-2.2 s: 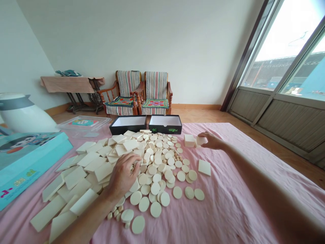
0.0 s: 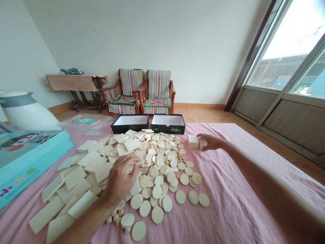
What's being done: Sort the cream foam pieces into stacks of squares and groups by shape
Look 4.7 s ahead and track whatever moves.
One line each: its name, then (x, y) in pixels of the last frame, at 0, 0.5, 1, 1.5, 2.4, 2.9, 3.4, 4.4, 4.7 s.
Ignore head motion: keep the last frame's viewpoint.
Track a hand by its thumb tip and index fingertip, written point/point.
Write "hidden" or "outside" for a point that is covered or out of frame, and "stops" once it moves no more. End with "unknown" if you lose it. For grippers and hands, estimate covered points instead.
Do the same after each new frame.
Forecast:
cream foam square: (132, 144) (132, 144) (133, 145) (154, 155) (209, 137) (205, 140) (205, 142) (205, 142) hidden
cream foam square: hidden hidden hidden hidden hidden hidden (139, 165) (160, 177) (191, 146)
left hand: (136, 163)/(140, 161) (136, 164)/(141, 159) (132, 149)/(133, 140) (156, 161)/(155, 152) (142, 151)/(142, 149) (137, 154)/(137, 152) (138, 175)/(144, 157) (163, 161)/(159, 153) (151, 153)/(150, 149)
right hand: (203, 151)/(196, 137) (203, 145)/(200, 132) (190, 161)/(185, 153) (186, 164)/(181, 158) (208, 142)/(207, 134) (206, 144)/(201, 135) (183, 161)/(177, 155) (165, 184)/(157, 160) (191, 154)/(189, 140)

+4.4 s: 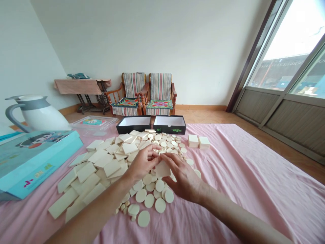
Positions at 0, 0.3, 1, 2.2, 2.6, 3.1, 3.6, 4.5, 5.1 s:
cream foam square: (162, 169) (190, 144) (204, 139) stops
cream foam square: hidden hidden (146, 147) (157, 153) (182, 154) (206, 154) stops
cream foam square: hidden hidden hidden hidden hidden hidden hidden (129, 134) (131, 140)
left hand: (164, 156)/(161, 150) (154, 150)/(152, 146) (142, 145)/(142, 144) (151, 153)/(153, 152) (159, 159)/(161, 159) (153, 155)/(154, 155) (156, 163)/(159, 160) (131, 140)/(131, 131) (129, 145)/(131, 140)
right hand: (166, 178)/(160, 155) (191, 152)/(189, 139) (207, 145)/(202, 136) (163, 164)/(164, 145) (185, 162)/(186, 148) (208, 158)/(207, 150) (207, 157)/(206, 154) (210, 153)/(208, 154) (210, 153)/(208, 154)

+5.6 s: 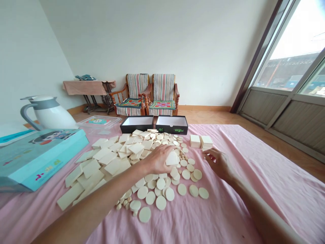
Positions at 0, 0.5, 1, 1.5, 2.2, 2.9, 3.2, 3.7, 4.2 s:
cream foam square: (172, 159) (173, 163) (207, 150) (208, 153) (209, 154) (207, 151) (207, 151) (206, 151) hidden
cream foam square: hidden hidden (173, 163) (173, 163) (173, 162) (196, 153) stops
left hand: (173, 168)/(178, 148) (143, 152)/(142, 140) (137, 150)/(136, 141) (137, 151)/(136, 142) (137, 153)/(137, 144) stops
right hand: (205, 154)/(202, 155) (173, 170)/(172, 156) (206, 157)/(206, 146) (210, 159)/(205, 148) (171, 170)/(171, 161) (195, 158)/(194, 149) (204, 154)/(209, 149) (203, 151)/(211, 150) (195, 157)/(190, 156)

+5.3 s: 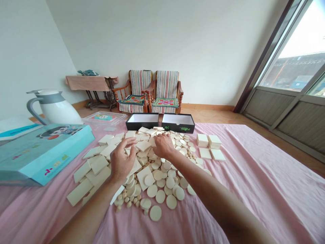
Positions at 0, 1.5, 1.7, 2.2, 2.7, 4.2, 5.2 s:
cream foam square: (153, 142) (205, 152) (205, 152) (205, 152) hidden hidden hidden
cream foam square: (143, 145) (147, 148) (147, 148) (174, 166) (203, 150) (205, 149) (205, 149)
left hand: (134, 145)/(136, 140) (146, 153)/(145, 141) (144, 153)/(146, 141) (169, 173)/(173, 156) (163, 162)/(162, 147) (160, 129)/(161, 130) (137, 146)/(138, 143)
right hand: (155, 146)/(156, 143) (210, 149)/(210, 149) (208, 150)/(206, 150) (181, 175)/(176, 159) (200, 153)/(207, 151) (202, 155)/(200, 154) (178, 160)/(176, 149)

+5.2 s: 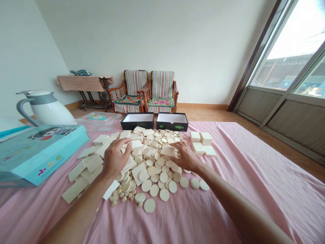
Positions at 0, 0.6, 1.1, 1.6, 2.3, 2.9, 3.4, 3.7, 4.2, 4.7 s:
cream foam square: (168, 150) (210, 145) (208, 146) (209, 148) (209, 148) (209, 148) (209, 148) (209, 148) hidden hidden
cream foam square: hidden (171, 151) (171, 151) (171, 151) (194, 141) (200, 145) stops
cream foam square: hidden hidden hidden hidden hidden hidden hidden (150, 151) (192, 144) (210, 145)
right hand: (171, 156)/(169, 146) (208, 147)/(214, 144) (206, 148)/(213, 147) (189, 150)/(188, 148) (194, 147)/(191, 137) (200, 148)/(196, 140) (156, 156)/(154, 150) (148, 155)/(153, 150) (191, 149)/(196, 145) (209, 147)/(217, 147)

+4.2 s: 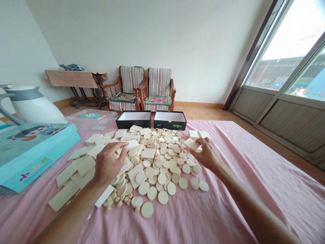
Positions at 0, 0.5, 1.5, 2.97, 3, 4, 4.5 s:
cream foam square: (191, 144) (209, 144) (207, 146) hidden hidden hidden hidden
cream foam square: (148, 153) (148, 153) (148, 153) (208, 143) stops
left hand: (125, 147)/(128, 145) (126, 148)/(128, 145) (128, 149)/(132, 147) (135, 156)/(140, 153) (135, 156)/(140, 153) (138, 149)/(144, 144) (140, 129)/(140, 126)
right hand: (190, 149)/(195, 145) (208, 147)/(216, 146) (164, 183)/(161, 161) (203, 144)/(211, 142) (206, 145)/(214, 143) (198, 146)/(201, 145) (196, 150)/(195, 150)

